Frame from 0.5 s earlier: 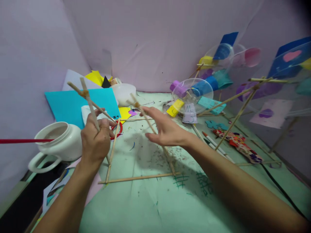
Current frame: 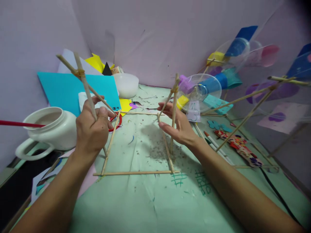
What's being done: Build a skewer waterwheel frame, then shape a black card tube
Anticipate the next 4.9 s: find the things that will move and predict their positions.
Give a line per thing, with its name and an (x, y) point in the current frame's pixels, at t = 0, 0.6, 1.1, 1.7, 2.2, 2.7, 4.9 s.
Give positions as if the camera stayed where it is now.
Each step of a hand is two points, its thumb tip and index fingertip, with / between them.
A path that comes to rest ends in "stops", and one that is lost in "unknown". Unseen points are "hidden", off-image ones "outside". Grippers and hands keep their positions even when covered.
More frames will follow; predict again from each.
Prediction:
tied skewer A-frame: (90, 101) (89, 100) (89, 100) (90, 101) (77, 102) (76, 108) (76, 108)
tied skewer A-frame: (173, 116) (183, 110) (185, 111) (184, 109) (198, 103) (202, 107) (200, 98)
right hand: (160, 124)/(158, 106) (171, 125)/(162, 101) (172, 127)/(162, 109) (172, 124)/(163, 109) (183, 122)/(170, 104) (182, 123)/(172, 104) unknown

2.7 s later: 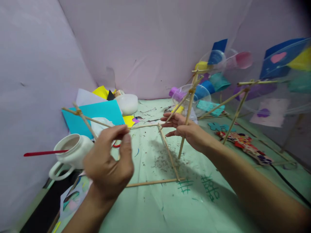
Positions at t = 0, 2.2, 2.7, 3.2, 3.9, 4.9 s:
tied skewer A-frame: (188, 116) (180, 112) (140, 116) (142, 117) (149, 120) (150, 121)
floral patterned hot glue gun: (245, 144) hidden (183, 119) (181, 124) (174, 128) (184, 133)
left hand: (126, 139)/(122, 125) (175, 121)/(174, 110) (142, 102)/(144, 101) (146, 102)/(145, 102) (147, 104)/(148, 110) (149, 105)/(149, 111)

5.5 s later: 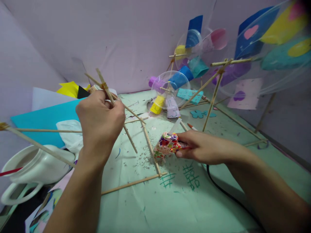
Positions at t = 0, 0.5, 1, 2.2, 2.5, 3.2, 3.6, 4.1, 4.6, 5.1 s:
tied skewer A-frame: (120, 118) (120, 118) (120, 117) (117, 117) (119, 120) (143, 107) (153, 109) (155, 109) (156, 107) (155, 111)
floral patterned hot glue gun: (168, 145) (168, 145) (168, 147) (243, 130) (227, 126) (223, 128) stops
left hand: (118, 101)/(118, 105) (117, 101)/(118, 105) (117, 100)/(117, 104) (117, 99)/(114, 95) (117, 100)/(111, 90) (135, 101)/(138, 99) (141, 112)/(142, 114) (143, 112)/(143, 116) stops
right hand: (178, 155)/(185, 153) (178, 155)/(184, 152) (180, 156)/(182, 153) (248, 133)/(240, 140) (233, 129)/(227, 132) (142, 132)/(147, 138) (148, 131)/(150, 134) (150, 129)/(151, 131) (151, 130)/(151, 132) (149, 132)/(150, 134)

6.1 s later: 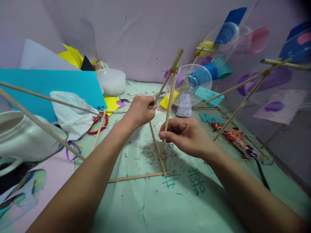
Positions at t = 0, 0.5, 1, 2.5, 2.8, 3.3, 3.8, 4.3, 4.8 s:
tied skewer A-frame: (169, 110) (167, 111) (167, 111) (166, 112) (165, 112) (164, 115) (163, 113) (160, 114) (160, 116)

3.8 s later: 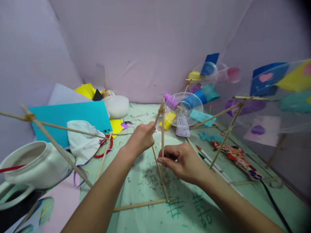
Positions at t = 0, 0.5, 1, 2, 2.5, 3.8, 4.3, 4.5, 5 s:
tied skewer A-frame: (163, 136) (161, 137) (161, 139) (157, 142) (157, 140) (164, 138) (164, 138) (163, 140) (168, 136)
left hand: (151, 133)/(154, 133) (152, 132)/(154, 134) (153, 132)/(154, 134) (152, 130)/(153, 133) (151, 131)/(154, 131) (151, 120)/(157, 112) (172, 114)/(166, 118) (170, 110)/(165, 117) (175, 111)/(168, 115)
right hand: (158, 159)/(162, 164) (159, 159)/(163, 165) (159, 159)/(163, 165) (158, 160)/(163, 164) (158, 159)/(164, 164) (159, 160)/(163, 165) (159, 159)/(163, 164) (160, 163)/(162, 164) (177, 150)/(173, 150)

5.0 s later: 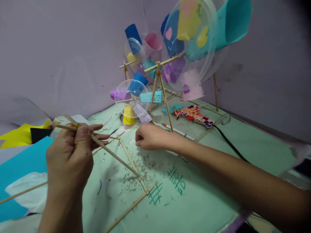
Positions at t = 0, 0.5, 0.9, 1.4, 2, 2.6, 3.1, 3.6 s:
tied skewer A-frame: (104, 148) (108, 149) (108, 149) (107, 148) (107, 148) (107, 150) (118, 152) (112, 154)
left hand: (92, 123)/(100, 125) (93, 124)/(103, 124) (91, 126)/(101, 125) (91, 125)/(101, 125) (90, 125)/(100, 125) (92, 123)/(101, 127) (95, 131)/(98, 126) (76, 145)/(71, 121)
right hand: (140, 144)/(139, 145) (145, 148)/(142, 148) (145, 148)/(143, 148) (145, 148)/(143, 148) (145, 148)/(143, 148) (144, 148)/(142, 148) (116, 142)/(111, 137) (110, 142)/(106, 135)

